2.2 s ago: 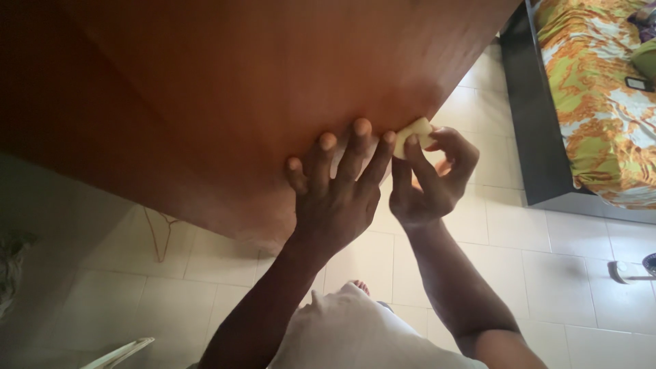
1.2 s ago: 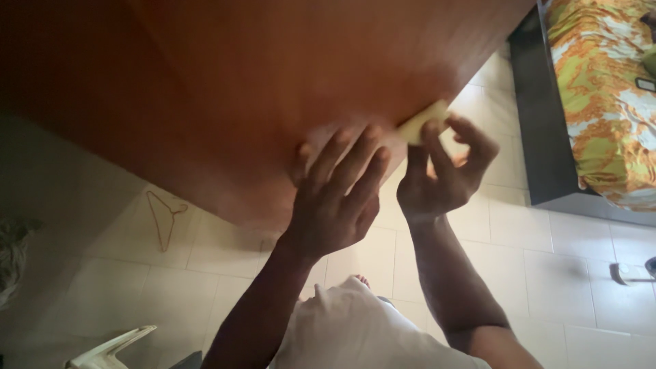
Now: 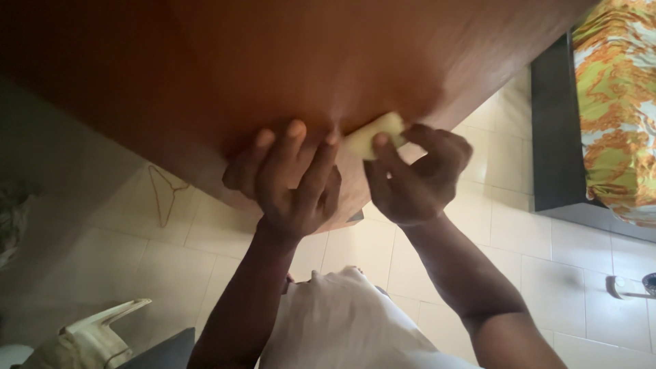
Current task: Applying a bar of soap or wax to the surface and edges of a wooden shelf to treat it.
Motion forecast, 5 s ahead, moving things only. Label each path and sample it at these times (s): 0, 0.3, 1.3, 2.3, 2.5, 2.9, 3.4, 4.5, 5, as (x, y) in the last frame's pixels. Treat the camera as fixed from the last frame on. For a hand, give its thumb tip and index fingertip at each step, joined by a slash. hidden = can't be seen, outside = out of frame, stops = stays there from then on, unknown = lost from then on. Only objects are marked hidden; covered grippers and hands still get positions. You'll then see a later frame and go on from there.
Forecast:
pale yellow soap bar: (374, 135) (365, 133) (346, 136) (265, 170) (232, 171) (239, 154) (241, 134) (208, 167) (232, 155)
left hand: (322, 156)/(333, 140) (325, 157)/(334, 140) (289, 168)/(210, 158) (265, 225)/(195, 184) (242, 241)/(174, 191) (225, 254)/(163, 182) (253, 201)/(167, 250) (197, 252)/(156, 170) (183, 251)/(152, 160)
right hand: (376, 141)/(386, 135) (369, 137)/(373, 133) (341, 147)/(341, 148) (282, 164)/(280, 172) (253, 168)/(248, 169) (230, 174)/(220, 169) (216, 153)/(219, 146) (222, 172)/(216, 166) (222, 169)/(225, 166)

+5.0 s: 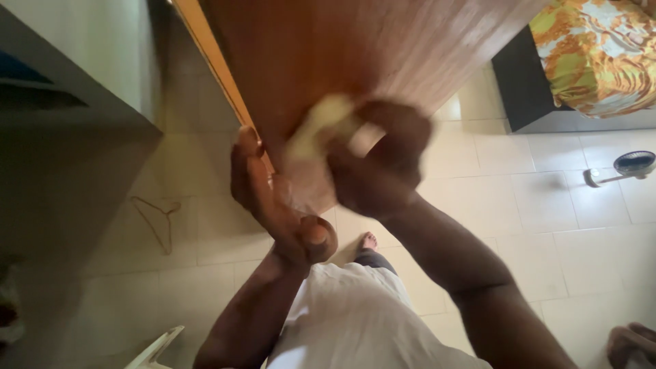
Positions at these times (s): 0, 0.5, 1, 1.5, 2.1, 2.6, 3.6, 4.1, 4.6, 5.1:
pale yellow soap bar: (320, 128) (321, 119) (332, 131) (318, 156) (367, 118) (318, 135) (302, 157) (322, 199) (324, 178) (296, 133)
left hand: (305, 234)/(248, 153) (307, 231)/(257, 161) (299, 242)/(260, 164) (302, 262)/(267, 162) (346, 226)/(307, 175) (326, 225)/(271, 173) (317, 187)/(258, 180) (304, 213)/(278, 207) (310, 200)/(302, 198) (281, 172)/(263, 157)
right hand: (307, 147)/(320, 139) (319, 135)/(320, 135) (324, 145)/(332, 149) (313, 172)/(318, 161) (358, 143)/(362, 134) (311, 155)/(319, 146) (325, 186)/(323, 168) (387, 203)/(352, 162) (345, 191)/(350, 173) (307, 139)/(311, 143)

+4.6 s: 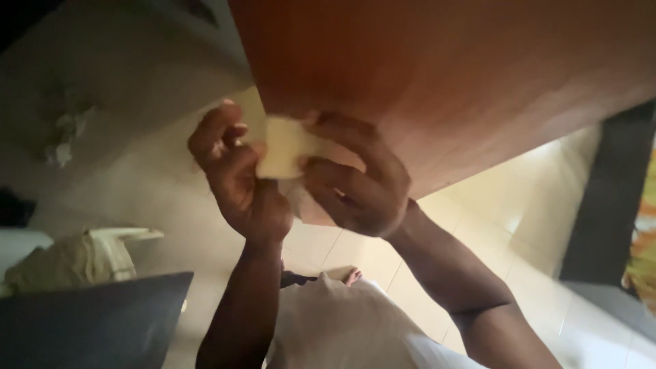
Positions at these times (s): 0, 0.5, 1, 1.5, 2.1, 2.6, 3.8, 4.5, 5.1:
pale yellow soap bar: (287, 148) (293, 101) (289, 102) (297, 93) (307, 87) (272, 123) (426, 131) (387, 109) (411, 101)
left hand: (266, 158)/(259, 150) (260, 122)/(251, 99) (270, 126)/(255, 88) (277, 109)/(258, 72) (281, 116)/(275, 86) (258, 148)/(208, 86) (325, 148)/(338, 125) (342, 171)/(350, 124) (345, 199)/(355, 135)
right hand: (298, 170)/(308, 156) (301, 114)/(297, 115) (301, 111)/(312, 115) (308, 100)/(301, 96) (313, 99)/(317, 90) (285, 136)/(288, 127) (410, 149)/(419, 138) (381, 127)/(387, 114) (402, 115)/(409, 109)

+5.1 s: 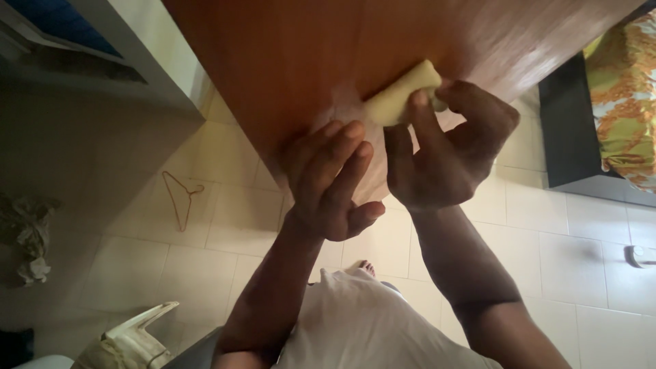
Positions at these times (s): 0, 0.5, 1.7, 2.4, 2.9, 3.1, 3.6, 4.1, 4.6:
pale yellow soap bar: (403, 95) (427, 93) (399, 117) (401, 107) (433, 94) (423, 116) (423, 118) (451, 103) (479, 91)
left hand: (378, 209)/(364, 146) (382, 200)/(367, 147) (355, 158)/(362, 129) (355, 150)/(364, 131) (358, 153)/(359, 128) (356, 154)/(361, 132) (359, 152)/(368, 131) (356, 150)/(368, 130) (363, 151)/(369, 119)
right hand: (397, 110)/(405, 104) (416, 112)/(420, 104) (411, 134)/(403, 117) (411, 129)/(407, 109) (426, 115)/(422, 104) (413, 125)/(411, 127) (388, 153)/(418, 127) (427, 121)/(432, 122) (457, 113)/(463, 105)

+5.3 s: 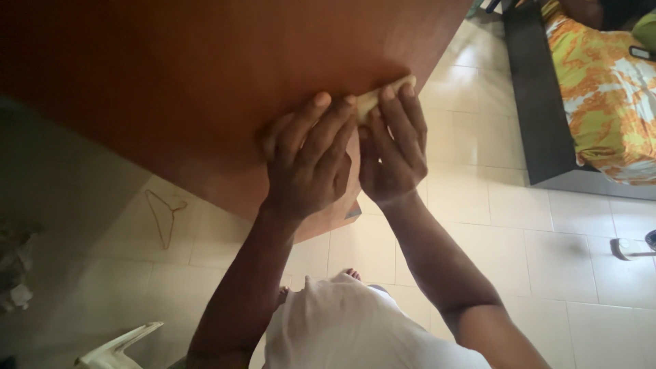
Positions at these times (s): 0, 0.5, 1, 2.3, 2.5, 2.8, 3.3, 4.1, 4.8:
pale yellow soap bar: (382, 98) (401, 84) (418, 67) (363, 102) (325, 132) (302, 138) (241, 166) (219, 168) (243, 167)
left hand: (342, 138)/(353, 113) (337, 132)/(351, 109) (333, 133)/(350, 111) (253, 157)/(227, 151) (245, 166)/(231, 165) (212, 184)/(194, 174) (209, 180)/(183, 153) (201, 203)/(182, 173) (220, 211)/(211, 185)
right hand: (365, 127)/(369, 110) (392, 115)/(394, 94) (401, 99)/(405, 77) (348, 128)/(354, 110) (317, 156)/(313, 147) (296, 150)/(306, 143) (239, 180)/(245, 173) (235, 176)/(220, 171) (253, 171)/(247, 169)

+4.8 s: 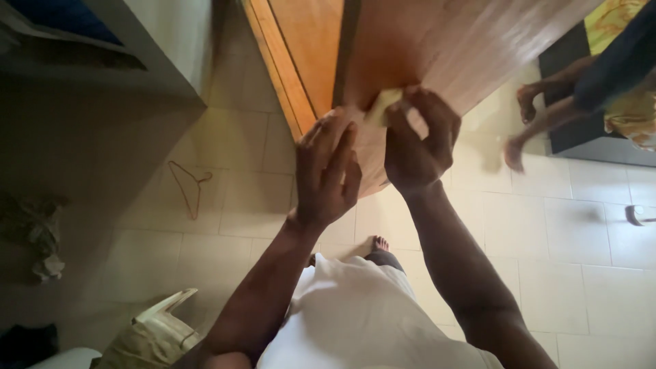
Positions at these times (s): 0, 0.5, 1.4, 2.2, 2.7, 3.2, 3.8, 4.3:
pale yellow soap bar: (384, 107) (401, 92) (416, 81) (406, 78) (424, 79) (446, 75) (464, 70) (487, 52)
left hand: (351, 154)/(352, 125) (368, 148)/(371, 126) (419, 112)/(424, 99) (403, 101)/(413, 96) (414, 101)/(421, 90) (436, 102)/(444, 88) (449, 101)/(460, 81) (471, 80)/(491, 55)
right hand: (392, 110)/(392, 107) (398, 101)/(400, 95) (419, 107)/(426, 97) (409, 99)/(415, 94) (423, 96)/(426, 94) (438, 93)/(445, 92) (461, 79)/(473, 79) (476, 62)/(487, 62)

